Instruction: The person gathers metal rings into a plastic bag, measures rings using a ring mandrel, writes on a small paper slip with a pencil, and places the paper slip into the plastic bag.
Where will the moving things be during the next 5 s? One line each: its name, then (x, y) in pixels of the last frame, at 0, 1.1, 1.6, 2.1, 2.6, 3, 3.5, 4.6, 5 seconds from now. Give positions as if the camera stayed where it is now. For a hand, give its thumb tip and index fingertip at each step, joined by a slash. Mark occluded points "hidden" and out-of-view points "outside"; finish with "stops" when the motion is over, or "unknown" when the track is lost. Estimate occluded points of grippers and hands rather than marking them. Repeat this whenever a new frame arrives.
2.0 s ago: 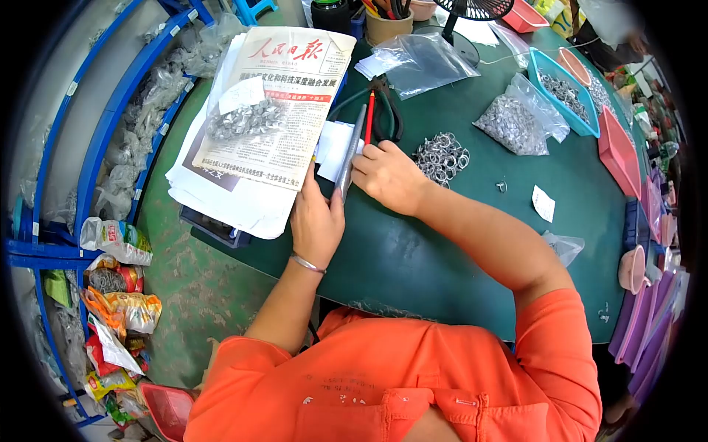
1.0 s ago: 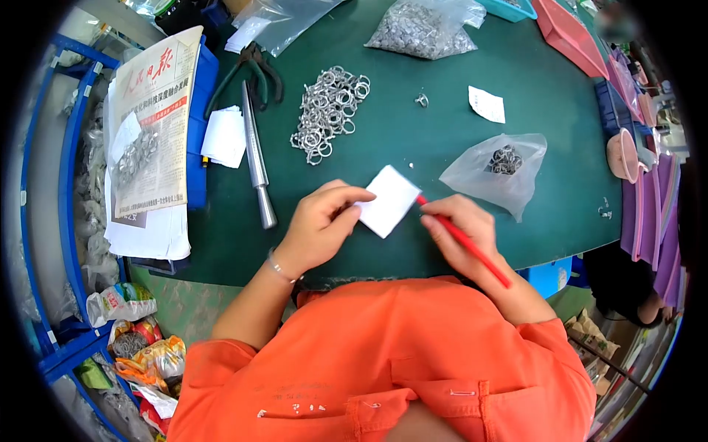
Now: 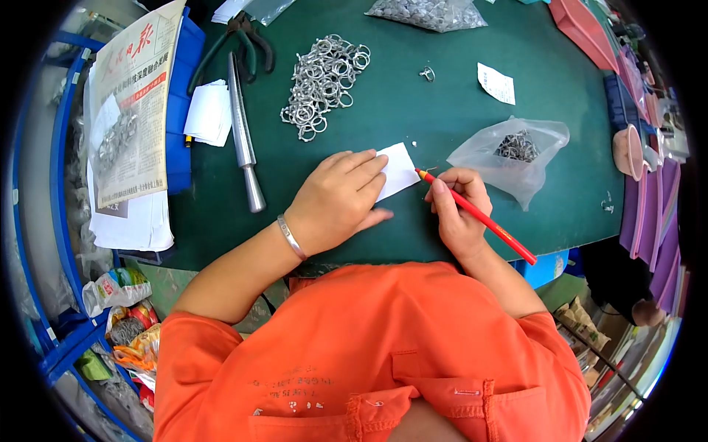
red pencil: (476, 214) (457, 225) (459, 223) (449, 230) (450, 235) (447, 234) (457, 236) (236, 172) (393, 200)
steel ring mandrel: (243, 133) (243, 133) (243, 133) (243, 133) (243, 133) (243, 133) (243, 133) (238, 125) (282, 145)
small white paper slip: (391, 171) (376, 231) (375, 188) (376, 190) (376, 191) (374, 190) (377, 189) (371, 192) (371, 192)
silver metal ring: (427, 73) (427, 73) (427, 73) (427, 73) (427, 73) (427, 73) (427, 73) (163, 228) (182, 153)
left hand: (377, 202)/(384, 177) (351, 240)/(367, 228) (359, 218)/(369, 191) (370, 243)/(369, 193) (370, 242)/(369, 194) (371, 242)/(370, 193) (374, 192)/(384, 158) (149, 243)/(152, 214) (171, 172)/(173, 140)
right hand: (432, 182)/(438, 179) (409, 198)/(418, 195) (409, 196)/(421, 198) (396, 201)/(412, 209) (396, 205)/(412, 214) (399, 199)/(416, 210) (422, 201)/(413, 199) (244, 164)/(240, 136) (326, 180)/(334, 165)

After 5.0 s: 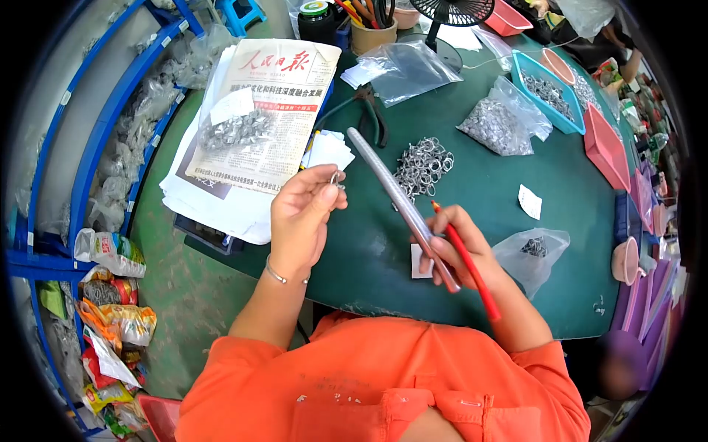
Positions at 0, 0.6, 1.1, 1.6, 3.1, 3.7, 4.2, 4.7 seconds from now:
red pencil: (466, 261) (475, 283) (461, 269) (459, 267) (533, 265) (559, 302) (560, 297) (545, 287)
steel ring mandrel: (403, 207) (398, 223) (400, 220) (384, 222) (332, 161) (329, 169) stops
small white paper slip: (423, 261) (423, 261) (423, 261) (423, 261) (423, 261) (435, 263) (447, 266) (462, 246)
small clear plastic bag of rings: (533, 255) (533, 255) (533, 255) (533, 255) (533, 255) (551, 260) (551, 254) (556, 259)
silver metal ring: (336, 179) (341, 172) (350, 178) (388, 218) (327, 186) hidden hidden hidden
left hand: (329, 188)/(333, 166) (331, 176)/(334, 159) (347, 188)/(343, 163) (386, 235)/(388, 201) (318, 183)/(325, 164) (543, 253)/(551, 247) (434, 269)/(436, 251) (444, 262)/(455, 234)
right hand: (429, 238)/(434, 231) (448, 267)/(454, 258) (444, 255)/(460, 243) (443, 250)/(456, 246) (478, 251)/(502, 250) (551, 294)/(558, 295) (554, 285)/(558, 287) (516, 273)/(534, 271)

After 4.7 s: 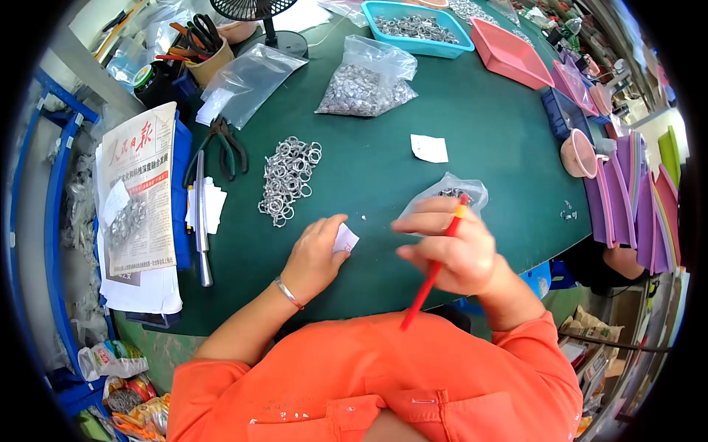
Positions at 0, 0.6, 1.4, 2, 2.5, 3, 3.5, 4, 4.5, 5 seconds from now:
red pencil: (438, 261) (378, 246) (333, 252) (336, 251) (325, 257) stops
steel ring mandrel: (201, 221) (201, 221) (197, 201) (221, 198) (479, 190) (455, 197) (424, 177) (304, 222) (299, 231) (290, 243)
small white paper slip: (344, 240) (328, 243) stops
silver metal ring: hidden hidden hidden hidden hidden hidden hidden (233, 172) (231, 192) (276, 238)
left hand: (348, 256)/(345, 224) (324, 281)/(326, 258) (207, 239)/(194, 211) (225, 234)/(203, 203) (426, 207)/(438, 197) (441, 217)/(446, 208) (387, 205)/(384, 199) (226, 181)/(229, 164) (230, 203)/(229, 180) (279, 257)/(276, 223)
right hand: (402, 253)/(416, 246) (333, 239)/(334, 230) (345, 242)/(330, 218) (313, 270)/(311, 244) (387, 270)/(391, 265) (388, 277)/(388, 271) (377, 277)/(373, 258) (352, 280)/(347, 243) (349, 272)/(345, 241) (348, 281)/(343, 252)

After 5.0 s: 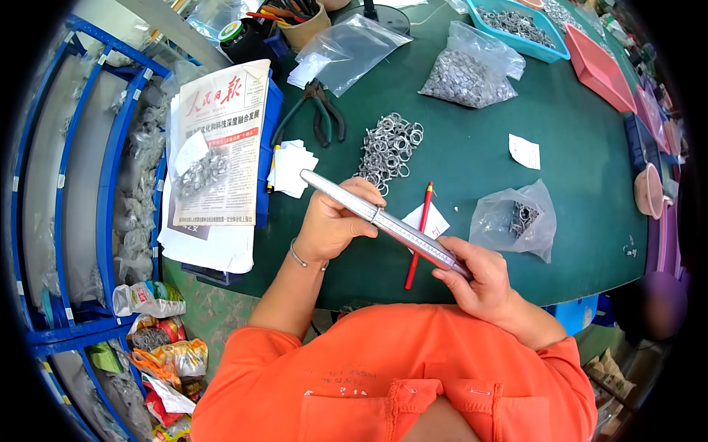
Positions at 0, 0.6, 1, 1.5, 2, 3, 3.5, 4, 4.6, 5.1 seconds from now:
red pencil: (419, 235) (419, 235) (419, 235) (422, 241) (444, 254) (452, 235) stops
steel ring mandrel: (387, 223) (377, 261) (410, 164) (281, 152) (285, 157) (326, 178) stops
small white paper slip: (425, 225) (425, 225) (425, 225) (425, 225) (425, 225) (412, 228) stops
left hand: (376, 236)/(378, 200) (494, 228)/(500, 200) (446, 204)/(452, 178) (292, 189)/(272, 157) (292, 190)/(289, 165) (395, 274)/(405, 249) stops
right hand: (437, 272)/(441, 243) (451, 307)/(457, 270) (454, 252)/(460, 223) (436, 236)/(432, 228) (424, 246)/(420, 229) (412, 222)/(425, 227) stops

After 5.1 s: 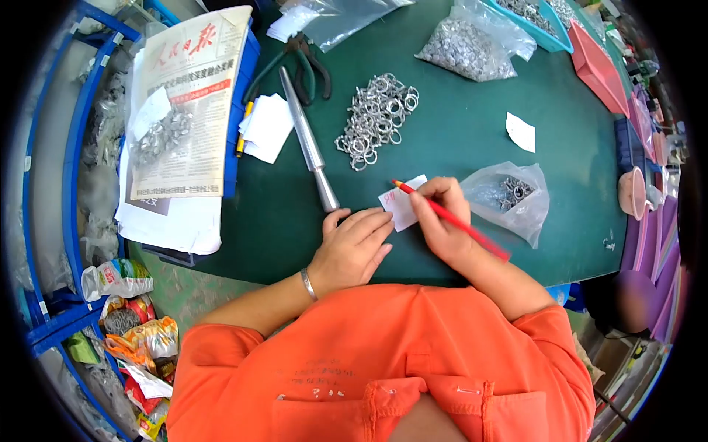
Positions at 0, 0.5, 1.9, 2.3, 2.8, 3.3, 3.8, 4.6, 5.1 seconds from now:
red pencil: (451, 219) (252, 133) (265, 150) stops
steel ring mandrel: (308, 140) (308, 140) (280, 124) (282, 123) (277, 135) stops
small white paper slip: (405, 202) (403, 208) (563, 198) (585, 200) hidden hidden hidden hidden hidden
small clear plastic bag of rings: (509, 198) (509, 198) (565, 199) (591, 200) (581, 172) stops
empty clear plastic bag: (348, 19) (348, 19) (348, 19) (348, 19) (348, 19) outside (434, 188) (474, 145) (442, 145)
left hand: (385, 249)/(391, 222) (268, 153)/(252, 129) (273, 174)/(264, 146) (279, 167)/(269, 142) (311, 155)/(303, 133) (309, 158)/(303, 141) (216, 182)/(359, 138) (442, 172)/(460, 169) (403, 144)/(398, 123)
right hand: (405, 203)/(413, 197) (420, 198)/(411, 184) (581, 195)/(578, 182) (623, 195)/(623, 192) (539, 84)/(537, 61) (384, 3)/outside (493, 158)/(490, 153) (491, 188)/(504, 179) (521, 148)/(515, 125)

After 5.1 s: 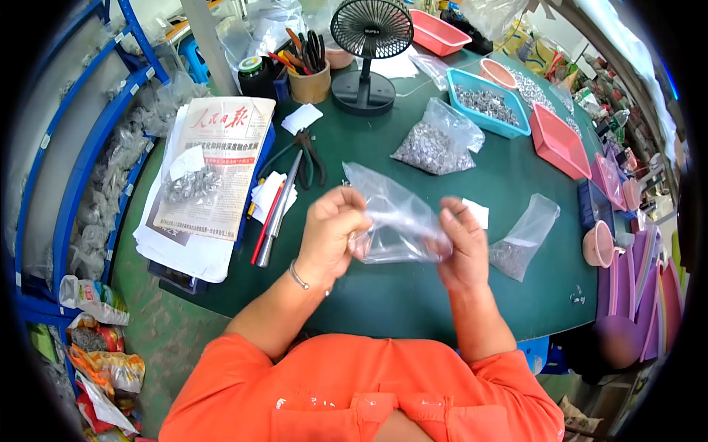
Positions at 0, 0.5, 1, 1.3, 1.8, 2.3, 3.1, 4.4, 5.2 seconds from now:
empty clear plastic bag: (395, 221) (401, 266) (321, 302) (341, 299) (346, 288) stops
handful of silver metal rings: (343, 222) (344, 222) (344, 222) (396, 234) (400, 239) stops
left hand: (364, 217)/(361, 203) (385, 263)/(387, 240) (340, 280)/(327, 274) (359, 280)/(346, 280) (348, 288)/(332, 287) (347, 285)/(332, 286) stops
right hand: (446, 217)/(445, 203) (412, 302)/(411, 292) (347, 241)/(337, 227) (394, 246)/(398, 223) (415, 236)/(420, 232) (441, 253)/(443, 252) (440, 257)/(447, 245) (416, 263)/(418, 247) (414, 241)/(416, 231)

